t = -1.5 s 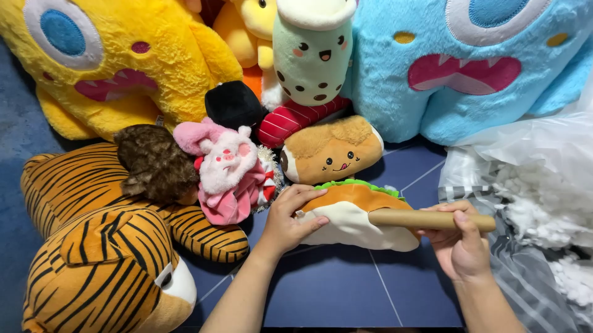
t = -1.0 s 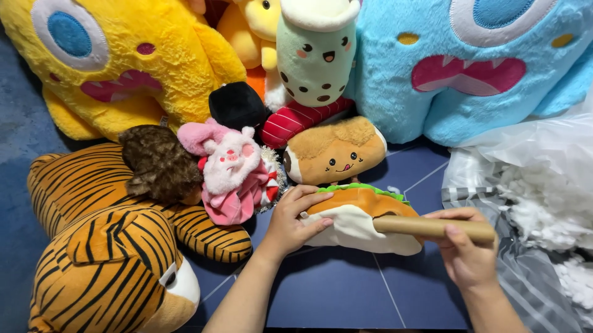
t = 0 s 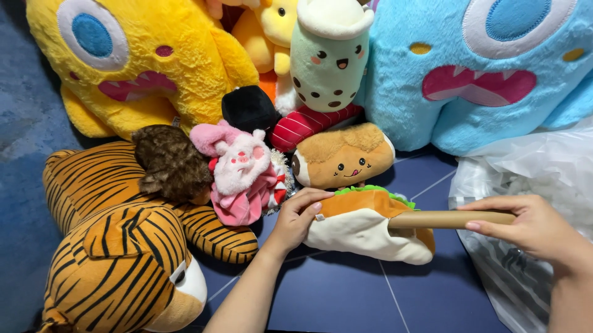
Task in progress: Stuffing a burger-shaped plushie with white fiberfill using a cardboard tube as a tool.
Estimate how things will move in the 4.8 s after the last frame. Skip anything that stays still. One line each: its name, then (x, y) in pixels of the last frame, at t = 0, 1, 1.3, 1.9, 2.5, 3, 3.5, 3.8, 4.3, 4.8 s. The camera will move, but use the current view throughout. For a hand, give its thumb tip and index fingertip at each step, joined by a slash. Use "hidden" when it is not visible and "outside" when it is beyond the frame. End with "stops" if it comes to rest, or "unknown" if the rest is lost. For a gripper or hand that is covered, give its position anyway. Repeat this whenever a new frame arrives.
burger-shaped plushie: (367, 226) (369, 236) (372, 232) (376, 235) (375, 236) (372, 234) (375, 232) (371, 233) (378, 226) (378, 231)
cardboard tube: (447, 219) (414, 234) (443, 238) (442, 234) (421, 226) (415, 233) (449, 240) (416, 238) (433, 233) (443, 226)
left hand: (320, 202)/(331, 195) (315, 216)/(341, 206) (315, 216)/(337, 202) (346, 229)/(349, 210) (349, 235)/(351, 214) (319, 219)/(328, 190) (339, 254)/(341, 196) (344, 241)/(341, 201) (343, 245)/(339, 190) (333, 227)/(336, 214)
right hand: (467, 227)/(459, 213) (406, 240)/(401, 225) (464, 249)/(459, 234) (459, 243)/(450, 226) (422, 232)/(419, 223) (411, 238)/(405, 224) (471, 248)/(464, 237) (410, 245)/(407, 232) (440, 242)/(436, 228) (457, 233)/(450, 222)

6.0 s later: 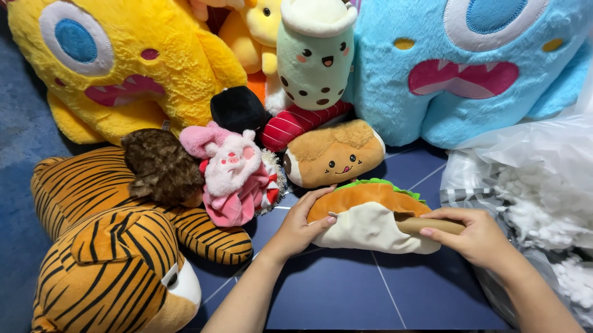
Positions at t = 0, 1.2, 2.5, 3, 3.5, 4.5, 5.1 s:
cardboard tube: (424, 226) (441, 221) (496, 226) (459, 194) (437, 184) (432, 181) (432, 181)
left hand: (333, 218)/(334, 189) (343, 237)/(337, 197) (307, 200)/(321, 189) (321, 213)/(325, 192) (320, 210)/(324, 187) (318, 208)/(322, 193) (318, 207)/(322, 192)
right hand: (425, 233)/(419, 221) (455, 230)/(452, 216) (544, 233)/(539, 227) (473, 231)/(478, 214) (439, 217)/(444, 200) (544, 190)/(576, 231) (511, 193)/(525, 190)

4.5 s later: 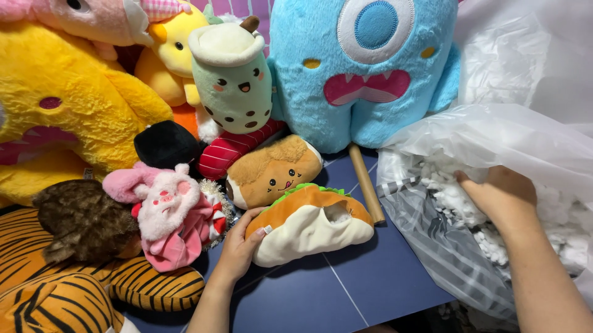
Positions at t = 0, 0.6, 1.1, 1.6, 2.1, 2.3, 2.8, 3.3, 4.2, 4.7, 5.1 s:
handful of white fiberfill: hidden hidden (451, 190) (440, 195) (453, 216) (463, 214) (375, 215) (330, 193) (334, 207) (327, 211) (329, 210)
left hand: (264, 228)/(268, 212) (264, 227)/(268, 210) (263, 228)/(268, 211) (264, 228)/(268, 211) (264, 228)/(268, 211) (264, 228)/(266, 210) (276, 238)/(269, 209) (275, 233)/(270, 209) (275, 231)/(270, 210) stops
right hand: (454, 171)/(484, 200) (432, 178)/(444, 173) (439, 184)/(444, 184) (436, 208)/(439, 194) (440, 219)/(446, 206) (466, 201)/(473, 218) (388, 202)/(387, 192) (337, 211)/(325, 209) (331, 214)/(350, 175) (347, 218)/(327, 203) (347, 217)/(324, 208)

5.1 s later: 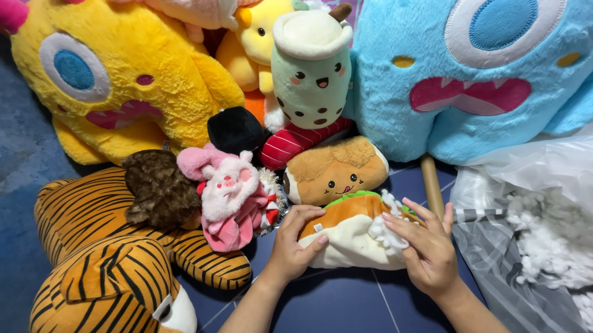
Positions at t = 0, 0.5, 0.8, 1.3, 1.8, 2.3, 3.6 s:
left hand: (326, 235)/(324, 214) (327, 236)/(324, 214) (326, 235)/(323, 214) (327, 233)/(324, 213) (324, 232)/(321, 212) (323, 231)/(321, 211) (342, 227)/(339, 224)
right hand: (410, 242)/(385, 225) (395, 232)/(405, 215) (396, 242)/(393, 227) (393, 231)/(396, 229) (395, 192)/(393, 171) (394, 237)/(389, 228) (392, 255)/(395, 234)

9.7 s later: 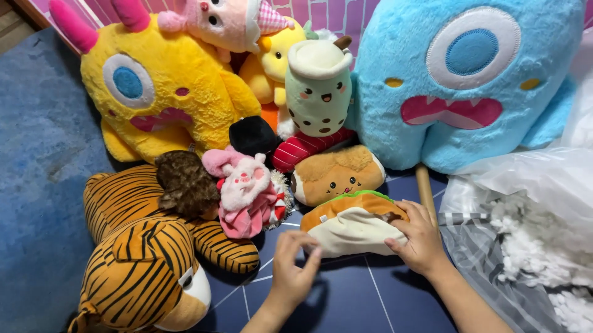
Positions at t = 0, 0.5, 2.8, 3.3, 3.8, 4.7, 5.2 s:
burger-shaped plushie: (354, 225) (362, 230) (337, 223) (337, 223) (337, 223) (350, 227) (352, 224)
cardboard tube: (426, 197) (429, 209) (431, 234) (432, 231) (440, 226) (410, 225) (413, 214)
left hand: (320, 253)/(319, 246) (328, 243)/(314, 214) unknown
right hand: (384, 241)/(387, 226) (435, 221)/(432, 214) (475, 259)/(495, 235) (464, 242)/(486, 218) (478, 229)/(496, 213) (399, 214)/(408, 218) (434, 209)/(437, 213)

